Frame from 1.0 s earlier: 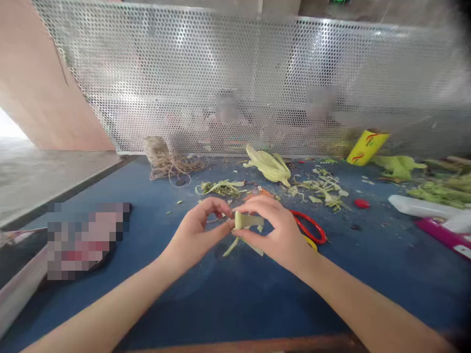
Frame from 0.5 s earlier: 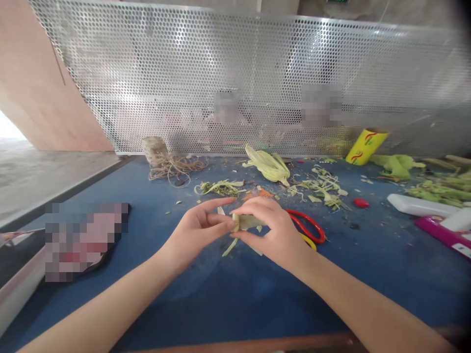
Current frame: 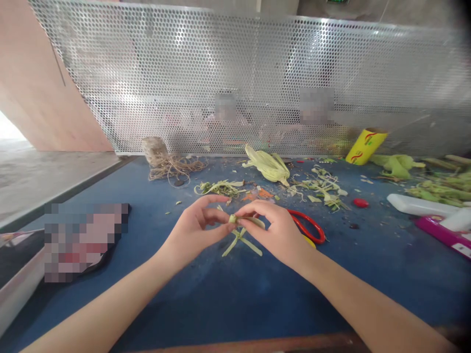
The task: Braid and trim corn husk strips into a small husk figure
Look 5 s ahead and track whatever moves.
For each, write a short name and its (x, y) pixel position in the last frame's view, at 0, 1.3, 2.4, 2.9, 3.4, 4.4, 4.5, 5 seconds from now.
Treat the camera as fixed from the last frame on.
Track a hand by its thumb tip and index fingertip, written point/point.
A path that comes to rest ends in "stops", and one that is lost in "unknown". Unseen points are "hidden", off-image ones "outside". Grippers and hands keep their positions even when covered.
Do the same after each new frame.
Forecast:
wide pale green corn husk strip: (237, 222) (232, 224) (237, 227) (236, 216) (244, 254) (231, 246) (226, 251) (229, 256)
left hand: (238, 225)/(229, 203) (234, 216)/(232, 205) (239, 233)/(235, 207) (233, 214)/(239, 225) (241, 236)/(236, 222) (241, 225)/(236, 237) (243, 231)/(238, 234) (243, 232)/(236, 236)
right hand: (242, 221)/(236, 220) (240, 227)/(235, 230) (240, 221)/(239, 223) (241, 225)/(237, 213) (238, 227)/(251, 232) (239, 226)/(236, 225) (242, 225)/(238, 224) (247, 224)/(242, 223)

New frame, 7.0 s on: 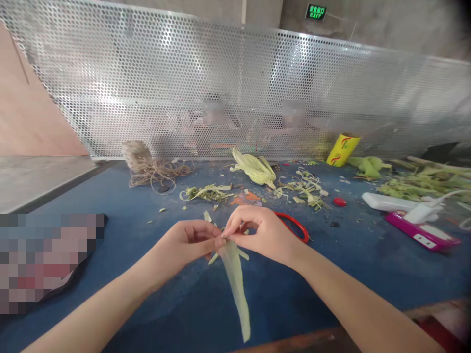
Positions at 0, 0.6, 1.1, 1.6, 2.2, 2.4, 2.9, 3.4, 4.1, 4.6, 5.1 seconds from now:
wide pale green corn husk strip: (235, 280) (230, 275) (222, 267) (223, 260) (219, 263) (220, 261) (224, 254) (227, 249) (233, 242) (229, 246) (225, 240)
left hand: (229, 248)/(227, 247) (227, 235)/(224, 241) (225, 238)/(219, 238) (223, 229)/(223, 229) (223, 231)/(221, 230) (223, 230)/(221, 229) (222, 232)/(221, 225) (220, 231)/(217, 224) (222, 226)/(220, 225) (218, 231)/(214, 225) (215, 229)/(212, 221)
right hand: (227, 237)/(228, 240) (226, 235)/(227, 236) (222, 236)/(224, 230) (226, 232)/(231, 228) (223, 230)/(227, 225) (223, 231)/(228, 226) (220, 234)/(226, 226) (219, 232)/(224, 226) stops

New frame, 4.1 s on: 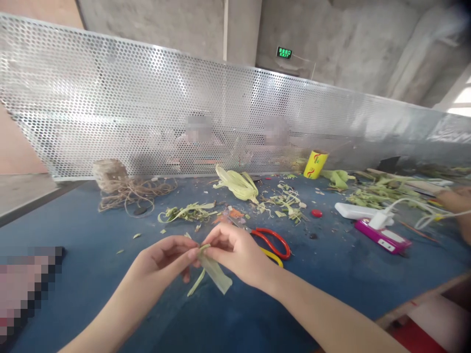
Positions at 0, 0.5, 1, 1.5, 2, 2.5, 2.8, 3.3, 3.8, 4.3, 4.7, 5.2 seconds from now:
wide pale green corn husk strip: (214, 269) (210, 273) (206, 267) (205, 271) (205, 268) (205, 261) (206, 261) (204, 260) (198, 262) (201, 260) (202, 255) (200, 250)
left hand: (203, 252)/(201, 251) (199, 258)/(195, 251) (195, 256)/(192, 247) (194, 263)/(197, 263) (199, 256)/(200, 244) (198, 253)/(199, 239) (196, 260)/(198, 245) (194, 262)/(201, 250) (200, 257)/(200, 247) (201, 254)/(197, 245) (203, 257)/(199, 246) (202, 254)/(201, 265)
right hand: (200, 255)/(206, 249) (201, 257)/(205, 252) (200, 255)/(204, 248) (196, 255)/(206, 250) (200, 251)/(208, 251) (205, 256)/(206, 245) (208, 258)/(206, 245) (207, 261)/(202, 249) (202, 257)/(203, 258) (200, 263)/(201, 257) (206, 253)/(201, 259) (200, 264)/(201, 235)

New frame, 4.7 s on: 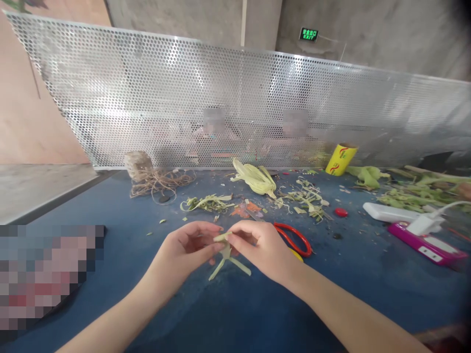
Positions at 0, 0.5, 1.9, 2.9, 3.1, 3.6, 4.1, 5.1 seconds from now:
wide pale green corn husk strip: (224, 242) (222, 237) (219, 242) (217, 301) (216, 295) (232, 299) (231, 302) (235, 302)
left hand: (225, 244)/(221, 233) (224, 241)/(222, 251) (206, 256)/(196, 267) (233, 251)/(228, 255) (224, 241)/(222, 251) (228, 239)/(225, 251) (230, 251)/(224, 252) (226, 248)/(224, 247)
right hand: (228, 240)/(223, 246) (223, 250)/(222, 224) (243, 217)/(237, 221) (227, 258)/(227, 239) (229, 246)/(230, 240) (231, 246)/(224, 247) (228, 251)/(222, 250) (232, 249)/(229, 257)

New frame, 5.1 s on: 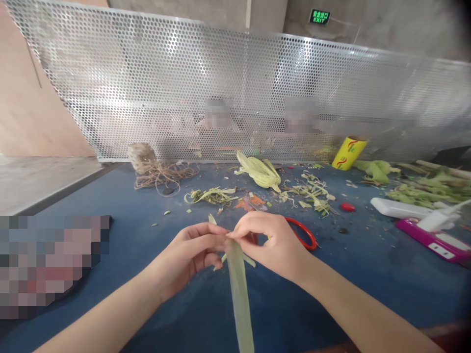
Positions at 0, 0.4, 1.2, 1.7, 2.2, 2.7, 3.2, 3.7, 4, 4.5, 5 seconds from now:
wide pale green corn husk strip: (240, 293) (234, 292) (241, 271) (235, 280) (237, 287) (233, 278) (237, 274) (240, 280) (242, 278) (238, 257) (240, 266)
right hand: (236, 241)/(233, 249) (236, 239)/(229, 239) (232, 243)/(235, 236) (233, 239)/(237, 236) (231, 241)/(235, 236) (230, 243)/(236, 239) (234, 244)/(238, 242) (234, 243)/(236, 241) (231, 239)/(233, 238) stops

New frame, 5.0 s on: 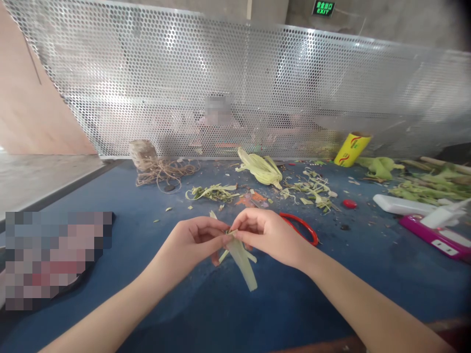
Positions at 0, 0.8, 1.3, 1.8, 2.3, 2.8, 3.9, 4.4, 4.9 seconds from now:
wide pale green corn husk strip: (242, 261) (237, 253) (239, 258) (236, 253) (235, 249) (235, 244) (233, 243) (232, 239) (234, 237)
left hand: (237, 239)/(232, 235) (235, 236)/(230, 229) (233, 235)/(230, 229) (235, 240)/(232, 229) (232, 235)/(231, 229) (236, 239)/(233, 226) (233, 237)/(232, 225) (232, 237)/(228, 220) (232, 235)/(229, 223)

